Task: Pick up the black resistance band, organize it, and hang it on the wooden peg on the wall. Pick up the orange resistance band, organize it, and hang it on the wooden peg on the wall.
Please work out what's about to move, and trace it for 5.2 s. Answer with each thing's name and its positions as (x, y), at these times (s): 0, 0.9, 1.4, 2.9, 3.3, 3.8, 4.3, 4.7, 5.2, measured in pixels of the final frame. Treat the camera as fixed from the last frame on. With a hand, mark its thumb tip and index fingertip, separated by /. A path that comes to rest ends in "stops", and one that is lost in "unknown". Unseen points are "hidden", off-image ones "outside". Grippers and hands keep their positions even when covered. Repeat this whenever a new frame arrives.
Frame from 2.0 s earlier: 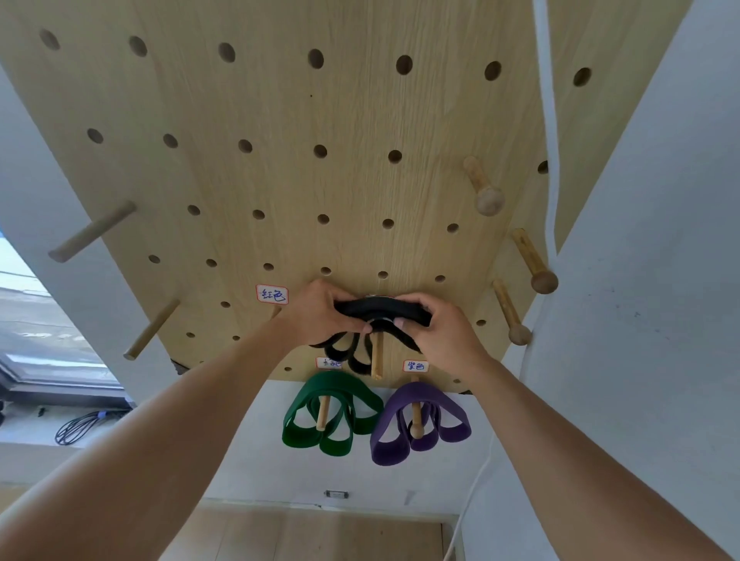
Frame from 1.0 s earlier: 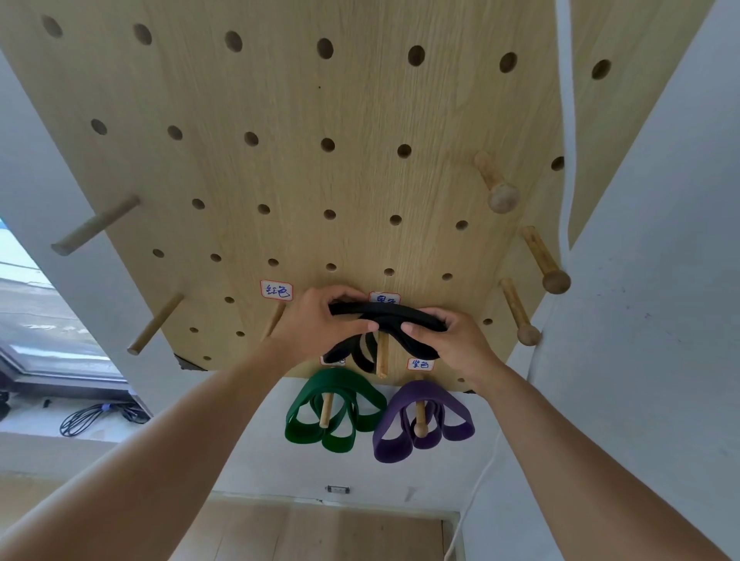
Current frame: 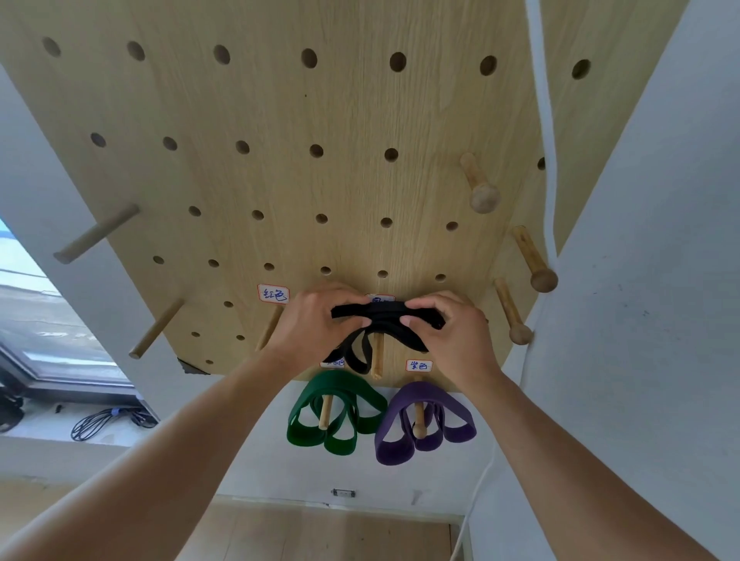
black resistance band: (383, 316) (381, 313) (384, 315) (394, 354) (392, 364) (396, 363) (396, 363) (396, 363) hidden
left hand: (363, 319)/(368, 297) (359, 317)/(366, 294) (370, 318)/(374, 296) (366, 349)/(366, 340) (369, 366)/(368, 354) (350, 377)/(337, 350) (273, 525)/(277, 510) outside outside
right hand: (404, 319)/(405, 307) (409, 312)/(416, 292) (421, 314)/(431, 314) (379, 326)/(394, 310) (379, 328)/(395, 323) (407, 331)/(416, 331) (353, 445)/(354, 445) outside outside

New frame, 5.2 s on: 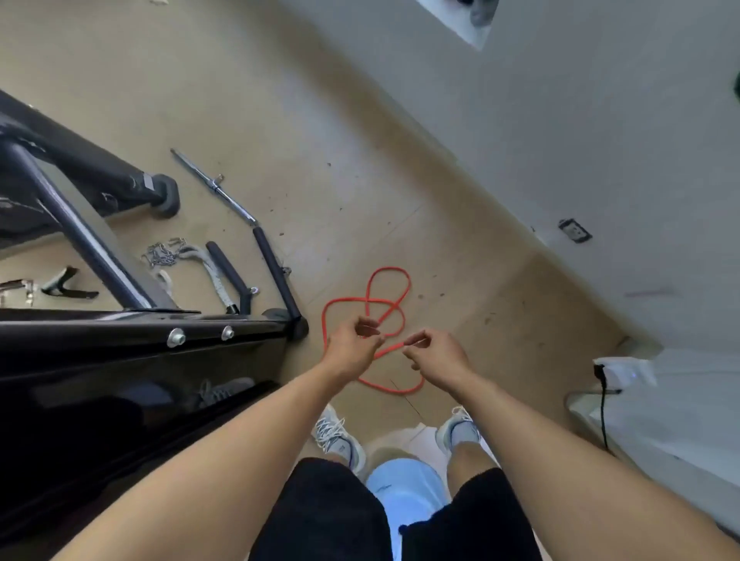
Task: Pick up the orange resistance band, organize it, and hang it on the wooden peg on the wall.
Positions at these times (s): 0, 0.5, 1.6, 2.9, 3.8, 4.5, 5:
orange resistance band: (385, 320) (385, 320) (369, 339) (365, 324) (351, 311) (360, 317) (353, 309)
left hand: (381, 340)/(377, 330) (352, 342)/(349, 335) (341, 355)/(341, 322) (360, 351)/(366, 349) (347, 343)/(351, 334) (355, 347)/(350, 327) (350, 346)/(349, 338)
right hand: (402, 353)/(405, 353) (365, 357)/(361, 349) (354, 345)/(352, 343) (363, 353)/(365, 340) (365, 344)/(362, 333) (357, 349)/(353, 336) (361, 342)/(359, 330)

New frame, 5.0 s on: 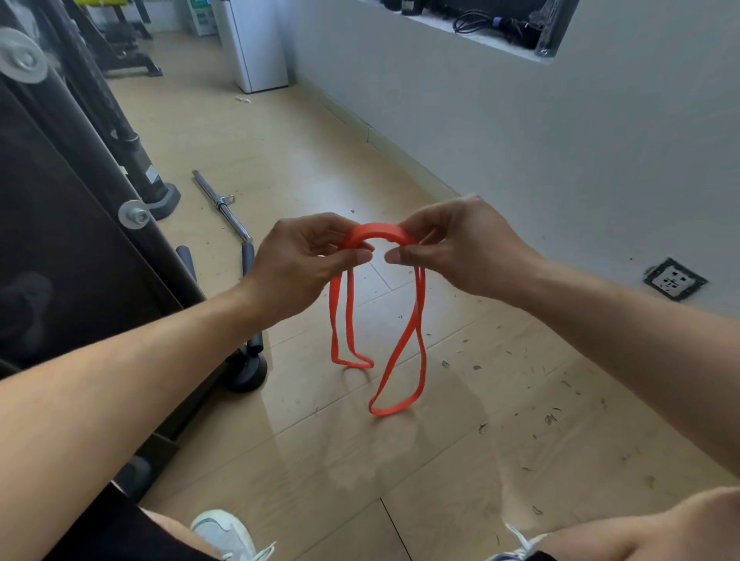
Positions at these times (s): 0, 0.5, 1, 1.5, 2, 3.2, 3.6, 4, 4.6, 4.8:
orange resistance band: (377, 234) (352, 291) (331, 264) (353, 299) (343, 305) (361, 324) (348, 311) (358, 307) (372, 299) (368, 297)
left hand: (367, 256)/(369, 239) (395, 275)/(393, 254) (372, 257)/(377, 267) (378, 284)/(381, 270) (362, 294)/(368, 278) (386, 297)/(383, 286) (376, 291)/(368, 291) (399, 301)/(392, 278) (403, 294)/(404, 291) (412, 300)/(410, 285)
right hand: (390, 251)/(388, 238) (377, 203)/(370, 187) (374, 227)/(369, 207) (376, 239)/(372, 230) (378, 242)/(377, 230) (369, 226)/(367, 212) (367, 231)/(367, 210) (372, 214)/(361, 189) (385, 186)/(378, 165) (381, 189)/(373, 164)

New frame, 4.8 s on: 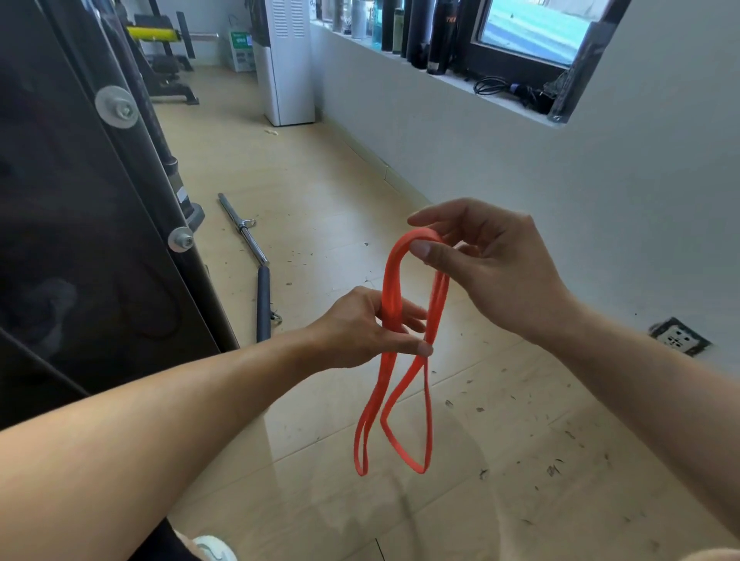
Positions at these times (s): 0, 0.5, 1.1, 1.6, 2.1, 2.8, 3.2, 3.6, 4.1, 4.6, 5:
orange resistance band: (392, 335) (402, 351) (399, 336) (389, 348) (390, 342) (393, 346) (407, 332) (404, 331) (407, 334) (371, 344) (368, 366)
left hand: (430, 341)/(428, 326) (431, 344)/(431, 340) (417, 344)/(417, 346) (404, 372)/(396, 359) (401, 360)/(396, 352) (401, 372)/(396, 357) (393, 355)/(389, 349) (384, 350)/(385, 343) (376, 328)/(372, 325) (353, 356)/(352, 351) (359, 374)/(359, 369)
right hand: (415, 242)/(411, 220) (415, 279)/(423, 256) (475, 229)/(469, 231) (484, 315)/(479, 308) (493, 385)/(484, 357) (402, 361)/(412, 354) (417, 352)/(421, 336) (413, 348)/(418, 333) (440, 382)/(437, 370) (463, 343)/(458, 334) (440, 330)/(438, 326)

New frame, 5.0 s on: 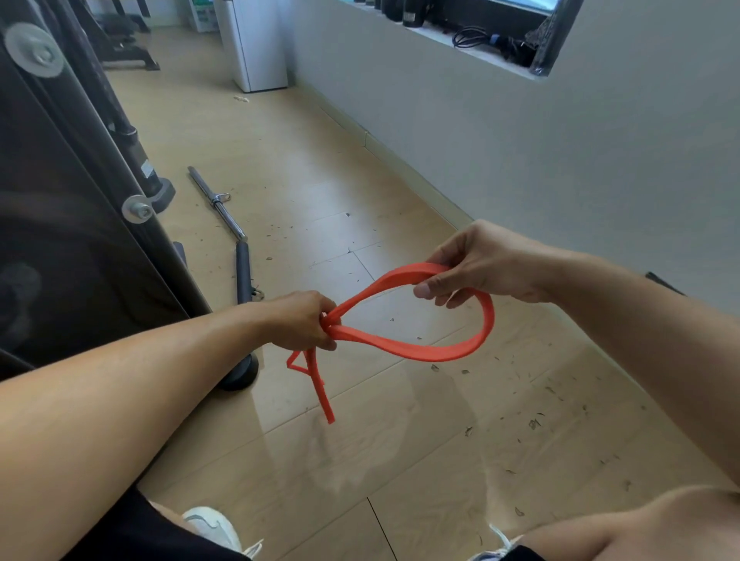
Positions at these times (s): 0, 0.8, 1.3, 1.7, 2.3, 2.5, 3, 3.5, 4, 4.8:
orange resistance band: (347, 332) (396, 299) (388, 295) (385, 296) (388, 308) (390, 311) (380, 308) (371, 320) (365, 312) (378, 306)
left hand: (340, 342)/(339, 338) (391, 309)/(383, 311) (379, 308)/(378, 307) (377, 304)/(379, 304) (377, 307)/(381, 322) (380, 310)/(374, 335) (376, 293)/(371, 322) (370, 310)/(379, 320) (365, 302)/(376, 315) (378, 313)/(380, 308)
right hand: (417, 291)/(415, 287) (416, 321)/(404, 307) (404, 301)/(399, 295) (403, 295)/(399, 285) (407, 292)/(409, 312) (401, 318)/(400, 303) (399, 310)/(398, 308) (396, 316)/(399, 315) (385, 319)/(390, 304) (386, 326)/(383, 305)

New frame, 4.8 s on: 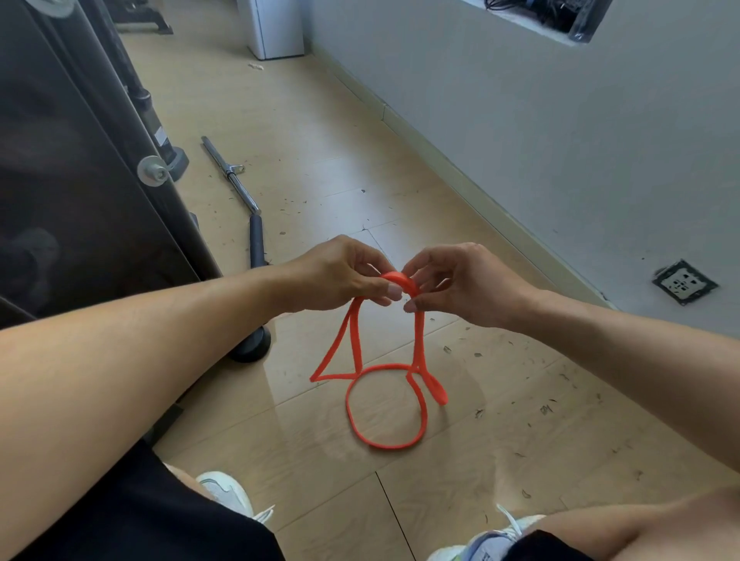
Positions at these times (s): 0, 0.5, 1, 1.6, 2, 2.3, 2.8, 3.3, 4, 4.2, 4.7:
orange resistance band: (399, 282) (398, 278) (384, 329) (398, 281) (400, 279) (387, 330) (378, 320) (377, 309) (380, 317) (397, 318) (380, 321)
left hand: (399, 289)/(400, 284) (390, 292)/(394, 285) (380, 249)/(383, 245) (408, 300)/(404, 277) (415, 292)/(408, 271) (408, 256)/(409, 244) (413, 261)/(406, 249) (409, 226)/(407, 215) (401, 198)/(394, 200) (392, 186)/(387, 197) (412, 216)/(409, 209)
right hand: (407, 303)/(404, 282) (412, 290)/(405, 264) (408, 285)/(408, 279) (405, 286)/(420, 254) (404, 290)/(410, 249) (413, 298)/(414, 265) (419, 253)/(410, 229) (415, 276)/(413, 258) (429, 243)/(415, 234) (436, 227)/(424, 212) (419, 248)/(409, 231)

